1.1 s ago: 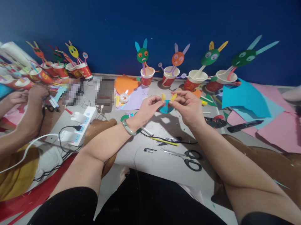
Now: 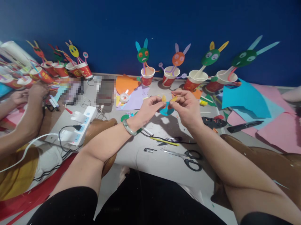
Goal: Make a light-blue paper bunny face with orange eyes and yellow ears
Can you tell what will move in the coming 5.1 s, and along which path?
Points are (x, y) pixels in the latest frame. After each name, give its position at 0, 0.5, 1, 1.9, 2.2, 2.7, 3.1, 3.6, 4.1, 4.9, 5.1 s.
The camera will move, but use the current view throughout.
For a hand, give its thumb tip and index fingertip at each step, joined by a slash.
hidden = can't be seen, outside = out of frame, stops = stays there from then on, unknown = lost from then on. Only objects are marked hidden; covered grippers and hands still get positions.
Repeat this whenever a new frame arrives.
left hand: (166, 102)/(163, 105) (165, 100)/(162, 103) (163, 100)/(161, 103) (162, 97)/(161, 102) (164, 100)/(160, 104) (162, 97)/(159, 103) (164, 99)/(160, 104) (162, 97)/(161, 102) (163, 100)/(160, 104) stops

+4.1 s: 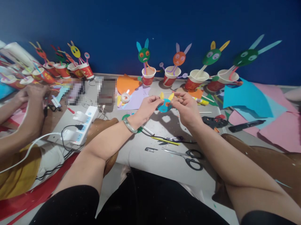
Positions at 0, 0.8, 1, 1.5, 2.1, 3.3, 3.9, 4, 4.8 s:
light-blue paper bunny face: (165, 106) (166, 107) (166, 106) (165, 105) (162, 116) stops
black double-ended marker: (246, 125) (246, 125) (246, 125) (246, 125) (246, 125) hidden (224, 119) (205, 114) (192, 117)
large black marker cap: (234, 129) (234, 129) (234, 129) (234, 129) (234, 129) hidden (243, 128) (226, 119) (208, 120)
left hand: (164, 100)/(161, 103) (164, 101)/(163, 104) (164, 101)/(163, 104) (163, 100)/(162, 104) (155, 95)/(153, 91) (166, 137)/(164, 131) (169, 144)/(166, 129) stops
right hand: (167, 101)/(174, 94) (167, 102)/(174, 94) (167, 102)/(174, 95) (167, 102)/(174, 95) (166, 111)/(168, 105) (241, 114)/(240, 124) (200, 116)/(210, 110) (186, 112)/(196, 109) (175, 115)/(178, 112)

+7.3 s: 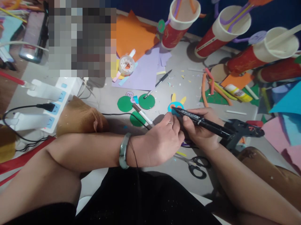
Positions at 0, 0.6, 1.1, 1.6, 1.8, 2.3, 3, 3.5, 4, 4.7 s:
black double-ended marker: (205, 122) (205, 123) (205, 122) (206, 122) (205, 122) (206, 122) (206, 122) (208, 122) (216, 123) (213, 124)
large black marker cap: (225, 133) (225, 132) (225, 131) (226, 131) (226, 132) (226, 131) (226, 131) (229, 132) (241, 134) (236, 134)
right hand: (181, 114)/(185, 111) (183, 114)/(187, 112) (183, 114)/(186, 111) (184, 114)/(187, 113) (184, 113)/(187, 111) (183, 115)/(186, 112) (183, 115)/(187, 112) (186, 114)/(189, 111) (193, 116)/(198, 112) (191, 115)/(194, 113)

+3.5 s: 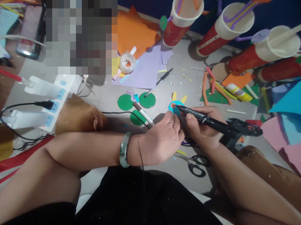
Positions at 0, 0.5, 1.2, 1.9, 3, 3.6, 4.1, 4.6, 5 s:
light-blue paper bunny face: (177, 108) (176, 107) (176, 107) (176, 107) (175, 107) (184, 108) stops
black double-ended marker: (208, 121) (217, 122) (214, 123) (214, 123) (238, 112) (220, 123) (223, 116) (220, 117) (287, 97)
large black marker cap: (229, 131) (241, 133) (237, 133) (237, 133) (273, 119) (206, 140) (203, 132) (203, 135) (234, 185)
left hand: (177, 137)/(177, 124) (177, 137)/(178, 124) (176, 137)/(177, 124) (175, 137)/(177, 123) (178, 142)/(176, 125) (257, 145)/(206, 146) (231, 145)/(200, 142) (261, 146)/(209, 144) outside/(226, 208)
right hand: (187, 113)/(190, 110) (193, 115)/(198, 111) (192, 113)/(195, 112) (191, 114)/(195, 112) (211, 102)/(210, 102) (217, 111)/(218, 98) (221, 108)/(214, 96) (211, 113)/(203, 100) (262, 91)/(266, 79)

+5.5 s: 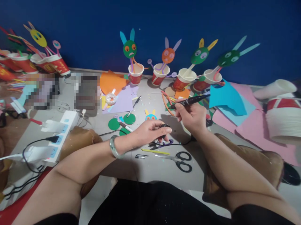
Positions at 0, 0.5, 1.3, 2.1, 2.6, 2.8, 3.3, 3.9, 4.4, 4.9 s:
black double-ended marker: (190, 101) (188, 102) (174, 111) (174, 111) (182, 106) (183, 116) (178, 115) (171, 123) stops
large black marker cap: (165, 126) (159, 124) (157, 123) (158, 124) (162, 134) hidden hidden hidden hidden hidden
left hand: (177, 129)/(167, 135) (168, 128)/(164, 127) (165, 128)/(163, 127) (165, 128)/(163, 127) (160, 135)/(159, 134) (158, 137)/(157, 136) (157, 136)/(154, 134) stops
right hand: (175, 102)/(174, 104) (184, 98)/(176, 105) (173, 108)/(167, 112) (168, 112)/(164, 115) (175, 106)/(180, 93) (182, 108)/(172, 106) (165, 116)/(164, 113) (160, 122)/(162, 119) stops

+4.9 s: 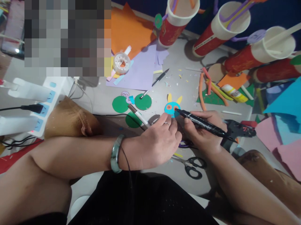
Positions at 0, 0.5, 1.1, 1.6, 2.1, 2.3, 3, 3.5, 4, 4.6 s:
light-blue paper bunny face: (173, 109) (172, 109) (172, 109) (172, 110) (172, 109) (172, 109) (172, 110) (172, 110) (172, 109) (178, 113)
black double-ended marker: (205, 124) (205, 123) (205, 124) (208, 124) (210, 125) (206, 123) (195, 121) (195, 122) (198, 121) (267, 118)
left hand: (174, 136)/(169, 131) (174, 136)/(169, 131) (174, 135)/(169, 130) (173, 135)/(169, 130) (173, 136)/(169, 129) (173, 137)/(170, 129) (173, 138)/(170, 129) (173, 137)/(172, 127) (173, 138)/(169, 130) (183, 141)/(178, 134)
right hand: (184, 117)/(188, 114) (185, 116)/(189, 113) (184, 117)/(189, 114) (187, 117)/(193, 113) (186, 119)/(194, 112) (184, 119)/(189, 111) (178, 118)/(181, 111) (178, 119)/(180, 113) (182, 116)/(185, 110) (243, 108)/(247, 110)

